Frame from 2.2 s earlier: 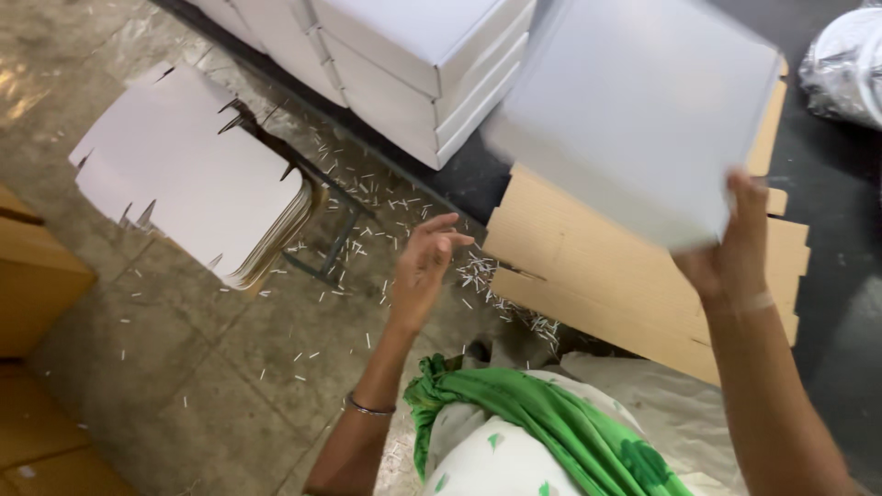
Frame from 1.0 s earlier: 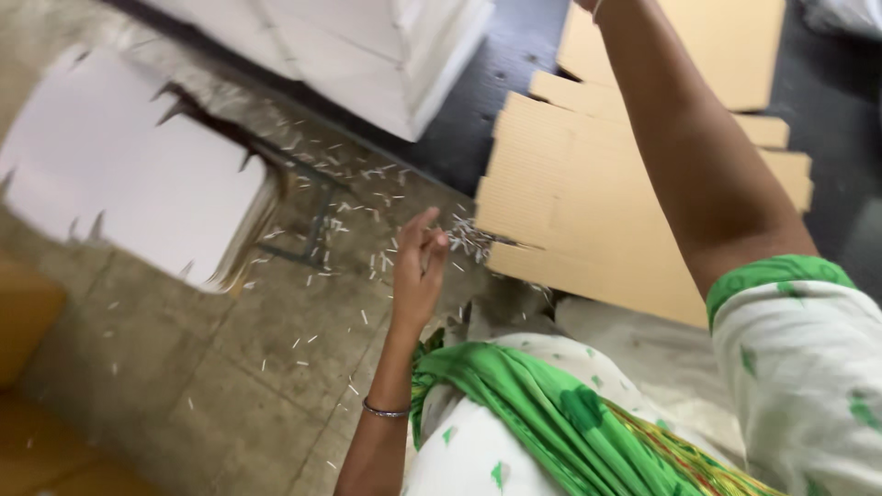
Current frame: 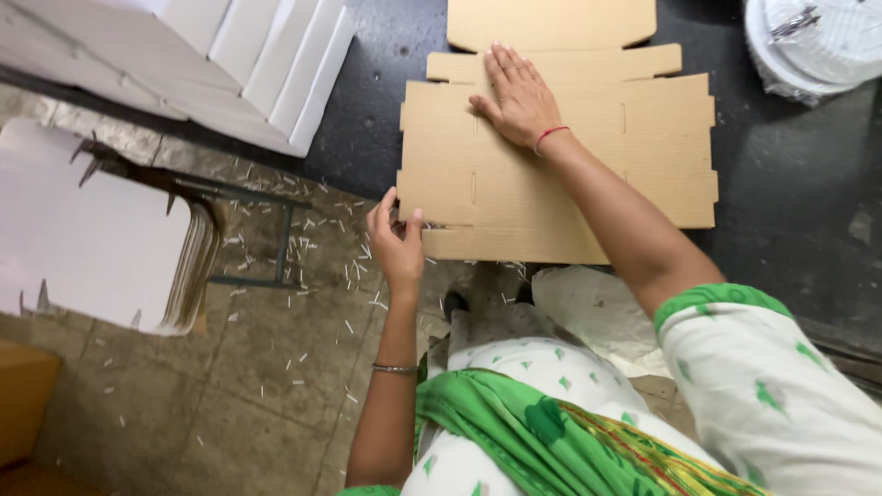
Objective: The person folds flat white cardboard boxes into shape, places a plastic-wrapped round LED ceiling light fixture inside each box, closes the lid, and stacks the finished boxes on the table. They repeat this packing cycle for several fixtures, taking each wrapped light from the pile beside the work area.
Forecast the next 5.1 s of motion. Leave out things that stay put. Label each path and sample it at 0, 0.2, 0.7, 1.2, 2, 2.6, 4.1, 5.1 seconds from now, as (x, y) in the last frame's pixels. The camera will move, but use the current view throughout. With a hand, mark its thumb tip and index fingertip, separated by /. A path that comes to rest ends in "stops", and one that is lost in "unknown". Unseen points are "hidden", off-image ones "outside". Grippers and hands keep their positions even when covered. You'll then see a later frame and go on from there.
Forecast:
white cardboard box: (555, 145) (560, 148) (578, 146) (577, 149) (567, 141) (554, 125) (554, 153) (554, 137)
left hand: (418, 212)/(394, 191) (410, 214)/(390, 196) (405, 210)/(385, 192) (429, 203)/(428, 189) (500, 133)/(477, 117) (495, 106)/(485, 72) (510, 269)/(515, 231) (447, 14)/(486, 22)
right hand: (469, 99)/(488, 49) (491, 253)/(484, 200) (680, 203)/(716, 179) (695, 200)/(691, 195) (658, 113)/(630, 120) (598, 103)/(624, 60) (575, 292)/(586, 259) (571, 226)/(563, 217)

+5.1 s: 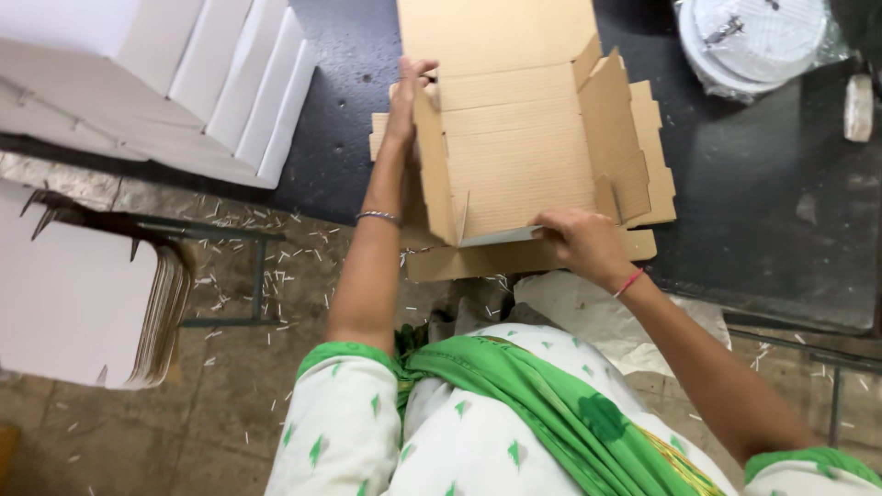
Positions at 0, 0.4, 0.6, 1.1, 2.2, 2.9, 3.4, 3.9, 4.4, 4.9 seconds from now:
white cardboard box: (517, 152) (521, 206) (524, 196) (531, 182) (534, 156) (530, 167) (530, 163) (536, 158) (530, 155) (527, 160)
left hand: (404, 42)/(442, 48) (404, 137)/(437, 133) (397, 128)/(431, 128) (400, 121)/(444, 120) (466, 155)/(437, 114) (460, 154)/(436, 116) (464, 152)/(442, 111) (487, 146)/(458, 107) (483, 127)/(426, 97) (474, 132)/(424, 98)
right hand: (544, 236)/(535, 228) (559, 312)/(554, 293) (648, 175)/(633, 165) (626, 99)/(587, 114) (546, 243)/(502, 234) (519, 258)/(488, 219) (514, 254)/(488, 210) (521, 256)/(522, 238) (533, 159)/(530, 168) (531, 110)/(514, 110)

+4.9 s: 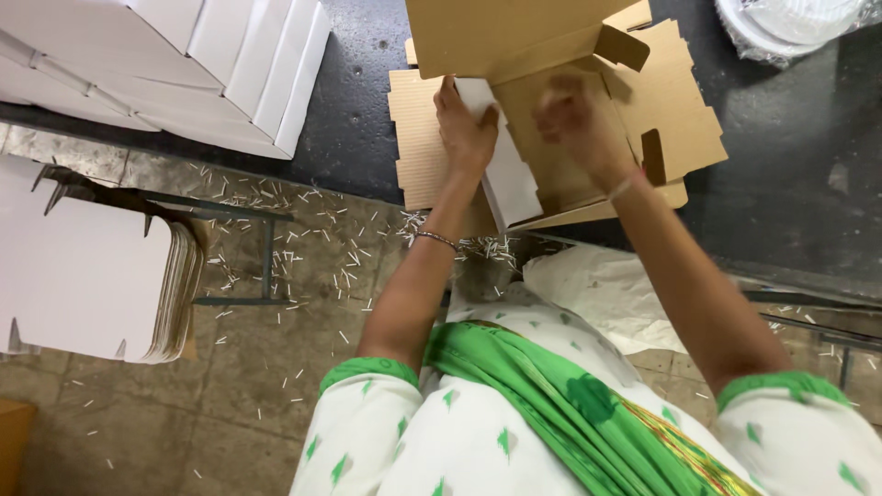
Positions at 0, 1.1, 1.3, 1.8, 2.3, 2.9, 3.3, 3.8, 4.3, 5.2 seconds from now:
white cardboard box: (551, 131) (579, 120) (588, 114) (521, 123) (510, 97) (523, 90) (517, 77) (518, 87) (509, 89) (542, 114)
plastic-wrapped round LED light: (792, 11) (792, 11) (792, 11) (792, 11) (792, 11) (792, 11) (792, 11) (792, 11) (792, 11) outside
left hand: (496, 101)/(445, 66) (536, 184)/(521, 171) (531, 181)/(519, 172) (543, 228)/(561, 184) (465, 169)/(470, 168) (539, 200)/(517, 158) (518, 145)/(497, 142) (539, 160)/(519, 158) (552, 153)/(525, 155) (552, 194)/(578, 164)
right hand: (559, 76)/(539, 77) (550, 202)/(565, 197) (551, 198)/(572, 186) (672, 180)/(644, 155) (617, 178)/(600, 161) (619, 156)/(594, 135) (608, 124)/(590, 117) (565, 163)/(565, 138) (553, 150)/(563, 120) outside

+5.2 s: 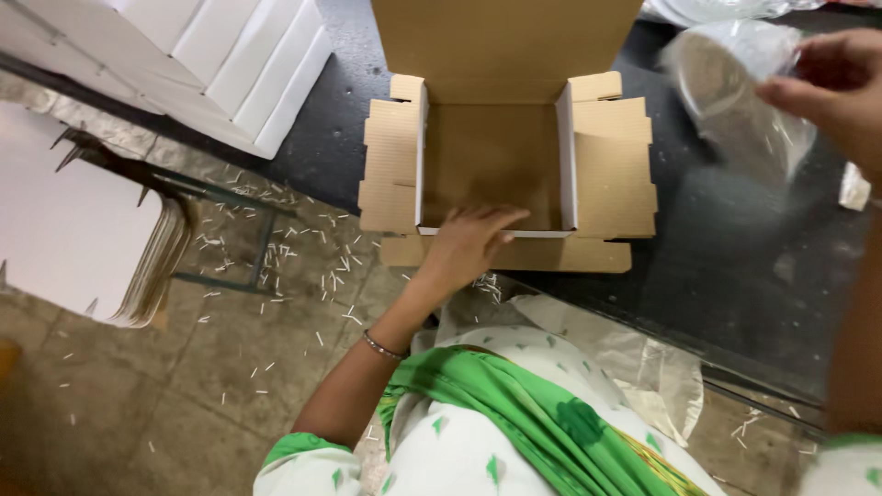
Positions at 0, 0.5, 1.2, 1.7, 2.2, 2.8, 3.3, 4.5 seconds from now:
white cardboard box: (496, 158) (494, 155) (496, 155) (490, 164) (491, 161) (500, 70) (514, 51) (507, 49)
plastic-wrapped round LED light: (744, 96) (486, 152) (489, 165) hidden hidden hidden hidden hidden
left hand: (494, 235)/(519, 211) (392, 169)/(392, 153) (428, 2)/outside (394, 189)/(420, 165) (408, 224)/(422, 185) (430, 50)/outside outside (424, 36)/outside
right hand: (754, 91)/(772, 67) (496, 215)/(490, 172) (618, 19)/(630, 14) (572, 214)/(563, 180) (541, 257)/(557, 187) (625, 60)/(664, 0) outside/(661, 2) (621, 40)/(619, 21)

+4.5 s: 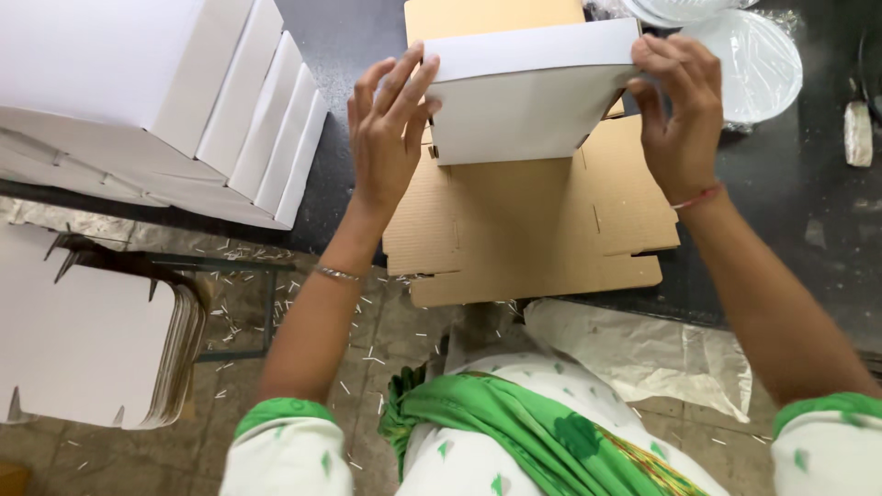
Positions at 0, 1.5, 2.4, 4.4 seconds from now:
white cardboard box: (524, 90) (542, 169) (441, 159) (93, 71)
left hand: (441, 91)/(436, 53) (425, 252)/(457, 219) (311, 211)/(330, 219) (376, 265)/(362, 250)
right hand: (638, 66)/(636, 50) (657, 155)/(600, 168) (564, 201)/(530, 194) unknown

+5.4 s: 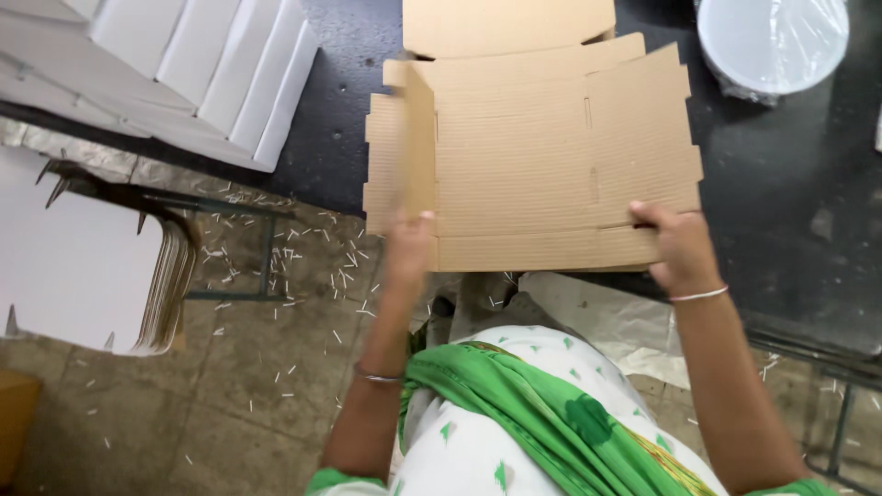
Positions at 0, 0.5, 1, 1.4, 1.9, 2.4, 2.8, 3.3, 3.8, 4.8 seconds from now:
white cardboard box: (517, 152) (516, 137) (523, 147) (515, 132) (514, 153) (512, 158) (516, 152) (513, 140) stops
left hand: (435, 212)/(428, 188) (530, 226)/(500, 178) (441, 78)/(436, 79) (483, 117)/(466, 85) (418, 46)/(439, 79) (364, 217)/(376, 222) (478, 271)/(479, 233) (446, 211)/(442, 182) (403, 25)/(443, 41) (402, 26)/(441, 44)
right hand: (633, 204)/(635, 191) (522, 210)/(543, 171) (587, 70)/(590, 69) (539, 109)/(561, 74) (608, 30)/(586, 78) (718, 201)/(669, 212) (553, 283)/(564, 260) (535, 241)/(529, 229) (535, 234)/(531, 222) (537, 231)/(525, 222)

